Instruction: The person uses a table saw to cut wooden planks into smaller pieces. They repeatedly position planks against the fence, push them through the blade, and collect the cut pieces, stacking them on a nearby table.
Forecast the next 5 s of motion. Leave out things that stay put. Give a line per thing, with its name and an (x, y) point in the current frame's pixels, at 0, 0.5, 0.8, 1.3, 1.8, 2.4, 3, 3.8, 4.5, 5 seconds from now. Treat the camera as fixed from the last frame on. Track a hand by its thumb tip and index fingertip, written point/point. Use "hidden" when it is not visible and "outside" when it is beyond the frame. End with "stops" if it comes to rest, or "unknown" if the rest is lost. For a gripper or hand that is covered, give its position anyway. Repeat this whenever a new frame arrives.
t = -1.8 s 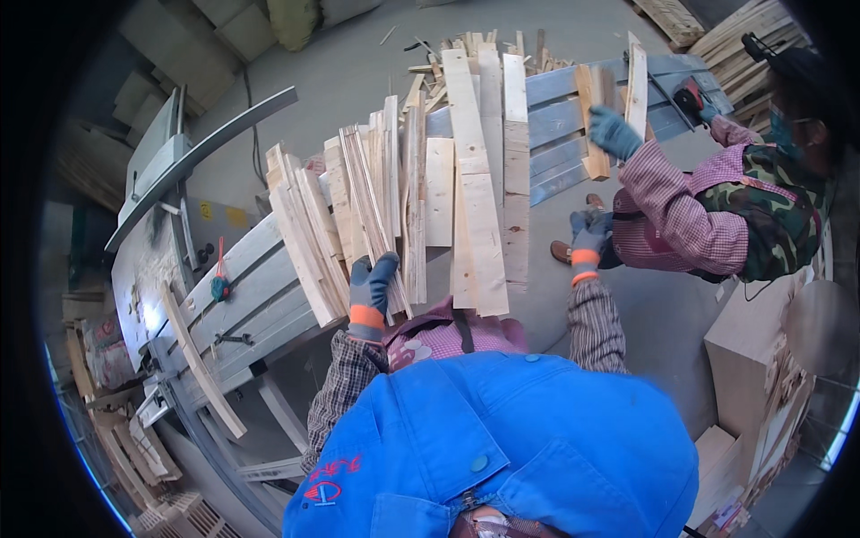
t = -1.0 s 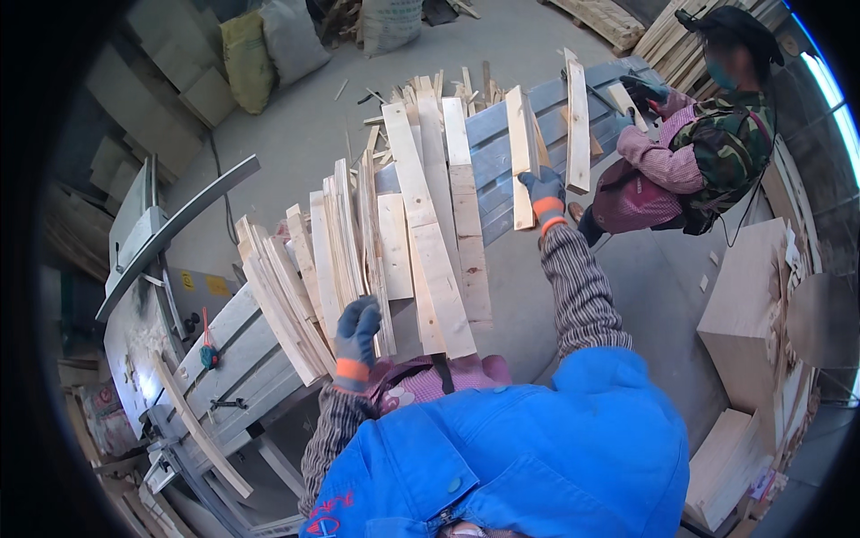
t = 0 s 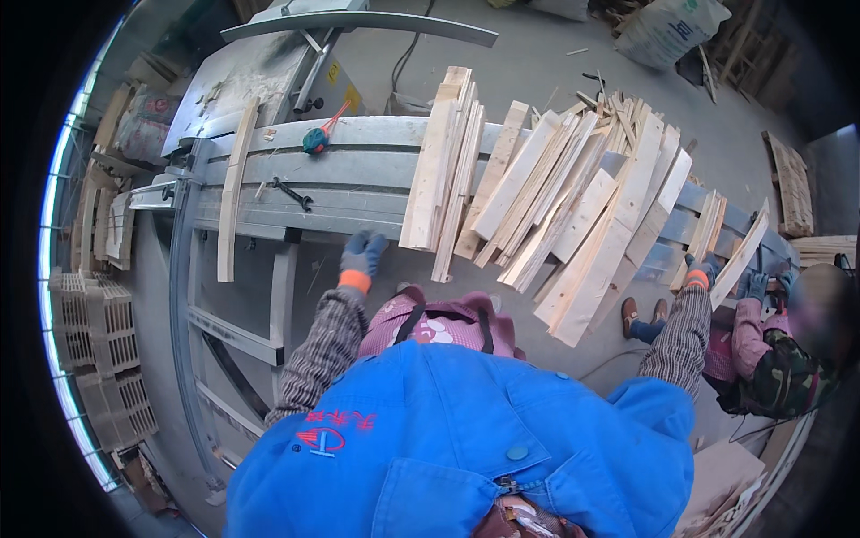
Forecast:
bunch of pale wooden strips: (427, 168) (414, 161) (332, 164) (268, 181) (226, 174) (232, 153) (218, 187) (214, 175) stops
short flat wooden plank: (697, 238) (669, 233) (669, 233) hidden hidden hidden hidden hidden hidden hidden
metal flip stop: (180, 175) (180, 175) (180, 175) (180, 175) (180, 175) (185, 174) (163, 181) stops
metal sliding saw table with fence: (309, 175) (309, 175) (309, 175) (309, 175) (309, 175) (309, 175) (309, 175) (309, 175) (301, 202) (289, 208)
left hand: (380, 238)/(374, 234) (423, 221)/(416, 207) (336, 227)/(349, 209) (267, 252)/(257, 219) (216, 235)/(220, 235) (202, 168)/(198, 182) (193, 154)/(179, 156) (209, 179)/(202, 171) (210, 183)/(205, 174) (208, 186)/(203, 176)
right hand: (687, 256)/(709, 253) (577, 203)/(592, 188) (407, 187)/(413, 177) (288, 135)/(300, 142) (245, 136)/(252, 142) (231, 132)/(238, 137) (224, 150)/(228, 153) (221, 152)/(229, 157) (221, 164)/(237, 161) (217, 166)/(233, 160)

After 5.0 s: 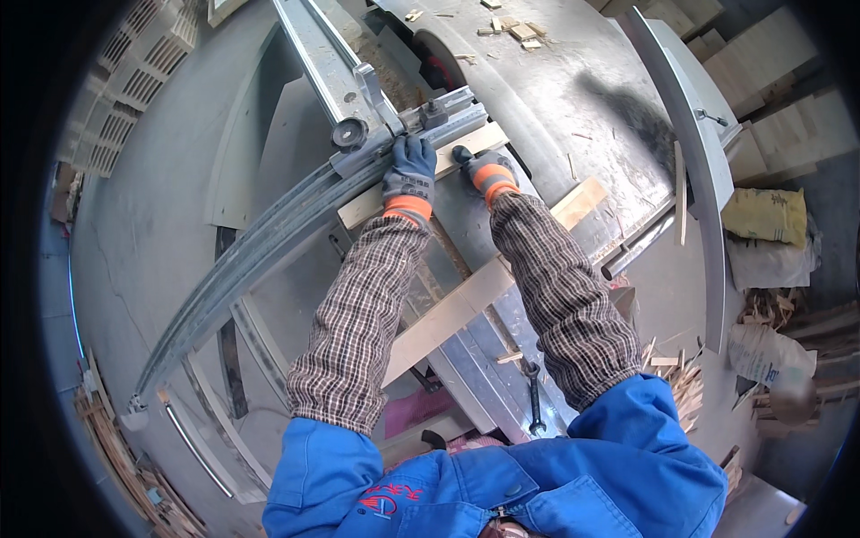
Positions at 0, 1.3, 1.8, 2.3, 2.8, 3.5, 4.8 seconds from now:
bunch of pale wooden strips: (438, 163) (425, 161) (416, 170) (409, 185) (476, 165) (482, 136) (481, 132)
metal flip stop: (374, 94) (374, 94) (374, 94) (383, 98) (389, 117) (399, 152) (399, 152)
metal sliding saw table with fence: (481, 316) (472, 316) (489, 315) (489, 315) (489, 315) (489, 315) (508, 302)
left hand: (415, 164)/(423, 140) (406, 178)/(411, 137) (358, 145)/(346, 118) (389, 71)/(371, 62) (416, 157)/(417, 143) (493, 167)/(472, 125) (467, 157)/(444, 113)
right hand: (455, 152)/(475, 167) (446, 153)/(461, 160) (477, 153)/(481, 134) (473, 167)/(459, 142) (540, 160)/(528, 133) (530, 134)/(516, 106) (532, 131)/(521, 101)

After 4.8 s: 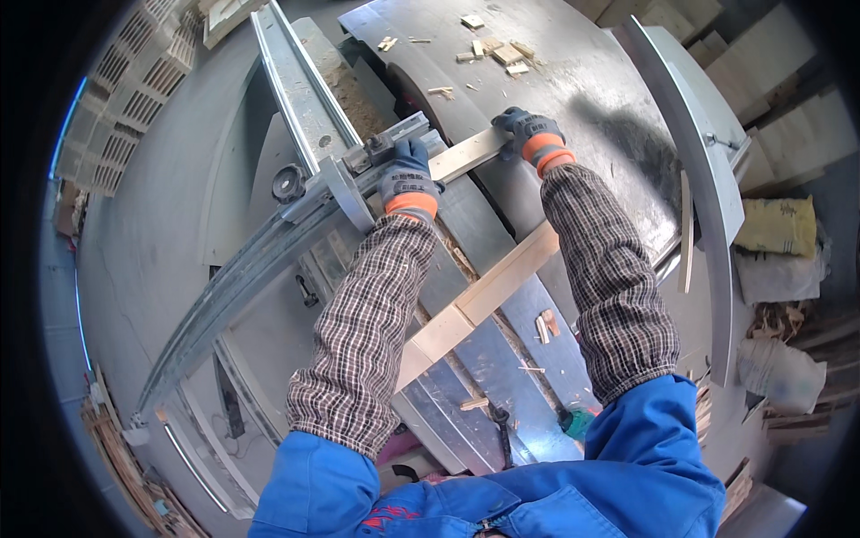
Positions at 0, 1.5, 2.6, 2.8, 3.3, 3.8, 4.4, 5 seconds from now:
bunch of pale wooden strips: (451, 160) (449, 159) (435, 166) (420, 166) (439, 184) (565, 272) (629, 479) (580, 465)
short pale wooden block: hidden hidden (613, 233) (633, 292) (639, 368) (663, 410) (616, 498) outside
metal sliding saw table with fence: (484, 343) (487, 342) (482, 342) (469, 346) (477, 363) (511, 387) stops
left hand: (436, 188)/(409, 143) (436, 180)/(414, 138) (418, 186)/(411, 145) (410, 190)/(401, 163) (421, 207)/(400, 175) (534, 307)/(529, 294) (616, 502)/(614, 489) (564, 470)/(565, 438)
right hand: (508, 155)/(495, 124) (510, 151)/(500, 117) (638, 228)/(602, 225) (656, 291)/(632, 288) (644, 365)/(634, 371) (665, 410)/(654, 414) (597, 522)/(616, 498) outside

